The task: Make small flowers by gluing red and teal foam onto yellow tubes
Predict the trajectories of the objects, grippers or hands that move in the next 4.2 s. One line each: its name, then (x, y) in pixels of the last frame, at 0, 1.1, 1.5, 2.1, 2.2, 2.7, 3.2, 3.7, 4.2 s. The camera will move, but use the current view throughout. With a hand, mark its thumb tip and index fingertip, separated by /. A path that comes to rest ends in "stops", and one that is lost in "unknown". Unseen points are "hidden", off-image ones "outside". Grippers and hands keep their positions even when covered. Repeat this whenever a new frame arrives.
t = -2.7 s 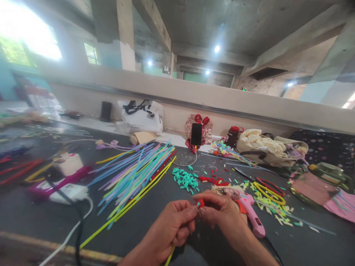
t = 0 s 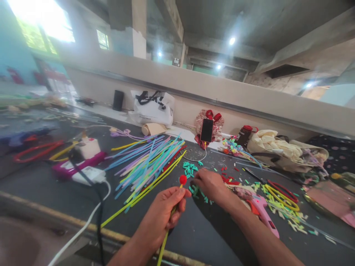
yellow tube with red foam flower head: (181, 187) (185, 188) (184, 187) (185, 190) (186, 190) (184, 189) (239, 195) (236, 198) (223, 186)
pink hot glue gun: (258, 205) (258, 205) (258, 205) (258, 205) (258, 205) (258, 205) (259, 205) (285, 194) (299, 190)
small teal foam piece: hidden (196, 191) (193, 190) (195, 196) (196, 196) (196, 196) (223, 201) (248, 206) (237, 191)
bunch of teal foam pieces: (199, 192) (226, 193) stops
left hand: (187, 189)/(191, 197) (197, 195)/(193, 194) (194, 192)/(192, 201) (196, 196)/(196, 204) (197, 196)/(197, 205) (197, 196)/(192, 202) (252, 205)/(249, 208) (247, 210)/(245, 212) (238, 192)/(234, 198)
right hand: (198, 179)/(196, 181) (198, 184)/(199, 191) (194, 190)/(196, 198) (196, 193)/(197, 201) (198, 193)/(197, 201) (242, 196)/(239, 204) (262, 212)/(268, 225) (290, 200)/(289, 210) (302, 205)/(285, 188)

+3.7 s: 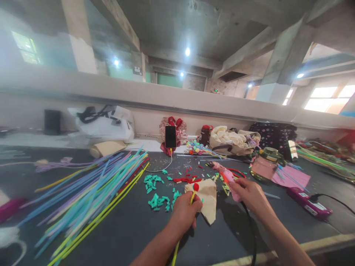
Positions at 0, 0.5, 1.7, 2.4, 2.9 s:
yellow tube with red foam flower head: (192, 197) (175, 191) (149, 202) (166, 204) (169, 201)
pink hot glue gun: (229, 178) (228, 173) (186, 183) (181, 179) (180, 180)
small teal foam piece: (202, 200) (188, 191) (166, 205) hidden hidden
left hand: (202, 204)/(200, 206) (188, 192)/(186, 199) (165, 202)/(163, 208) (166, 215)/(171, 218) (165, 213)/(169, 216)
right hand: (230, 182)/(232, 191) (228, 186)/(220, 175) (177, 193)/(180, 193) (174, 189)/(177, 186) (171, 194)/(174, 189)

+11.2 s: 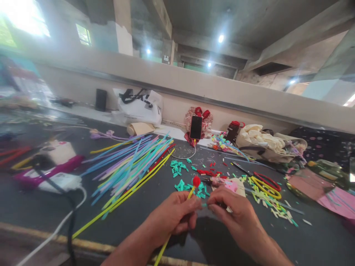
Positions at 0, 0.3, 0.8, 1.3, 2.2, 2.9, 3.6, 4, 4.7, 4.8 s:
yellow tube with red foam flower head: (191, 192) (198, 196) (207, 209) (205, 211) (206, 208) (202, 201) (204, 208) (204, 209) stops
small teal foam piece: (205, 205) (215, 195) (214, 208) (209, 211) (206, 207) (200, 201) (205, 211) (205, 212) hidden hidden
left hand: (200, 198)/(201, 210) (201, 201)/(202, 217) (203, 215)/(208, 235) (201, 217)/(208, 238) (203, 210)/(204, 229) (199, 204)/(203, 227) (199, 215)/(195, 235) (197, 217)/(196, 230) (196, 213)/(196, 224) (197, 213)/(199, 219)
right hand: (213, 205)/(210, 210) (223, 195)/(220, 199) (221, 209)/(216, 211) (217, 209)/(212, 212) (214, 210)/(210, 213) (217, 209)/(211, 189) (205, 218)/(200, 202) (206, 221)/(199, 202) (207, 216)/(198, 201) (207, 214)/(198, 201)

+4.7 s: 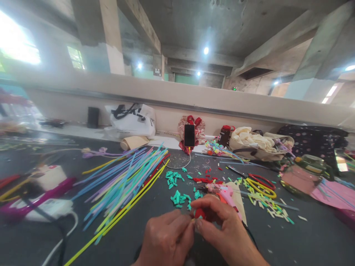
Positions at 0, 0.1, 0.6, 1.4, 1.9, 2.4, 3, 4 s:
yellow tube with red foam flower head: (196, 216) (195, 217) (197, 209) (198, 205) (195, 204) (192, 210) (194, 214) (194, 216)
small teal foam piece: hidden hidden hidden (199, 206) (197, 204) (194, 207) (190, 210) hidden
left hand: (190, 224)/(192, 236) (191, 223)/(194, 229) (194, 216)/(194, 225) (195, 217)/(197, 219) (192, 213)/(195, 216) (189, 209)/(186, 215) (189, 213)/(187, 217) (191, 213)/(192, 215)
right hand: (201, 225)/(191, 211) (200, 223)/(191, 211) (197, 219)/(191, 208) (197, 212)/(191, 201) (191, 208)/(189, 201) (200, 216)/(195, 196) (198, 221)/(191, 212) (199, 220)/(191, 216)

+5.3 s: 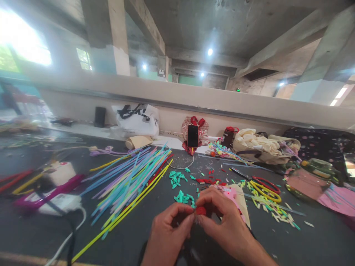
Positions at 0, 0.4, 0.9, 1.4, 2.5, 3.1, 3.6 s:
yellow tube with red foam flower head: (199, 211) (199, 211) (186, 211) (183, 211) (187, 209) stops
small teal foam piece: hidden hidden hidden (184, 212) (192, 205) stops
left hand: (196, 216)/(195, 216) (195, 216)/(196, 216) (185, 212)/(185, 216) (187, 215)/(188, 224) (191, 214)/(188, 219) stops
right hand: (203, 217)/(198, 213) (203, 216)/(197, 212) (208, 209)/(202, 201) (197, 216)/(188, 205) (193, 210)/(192, 218) stops

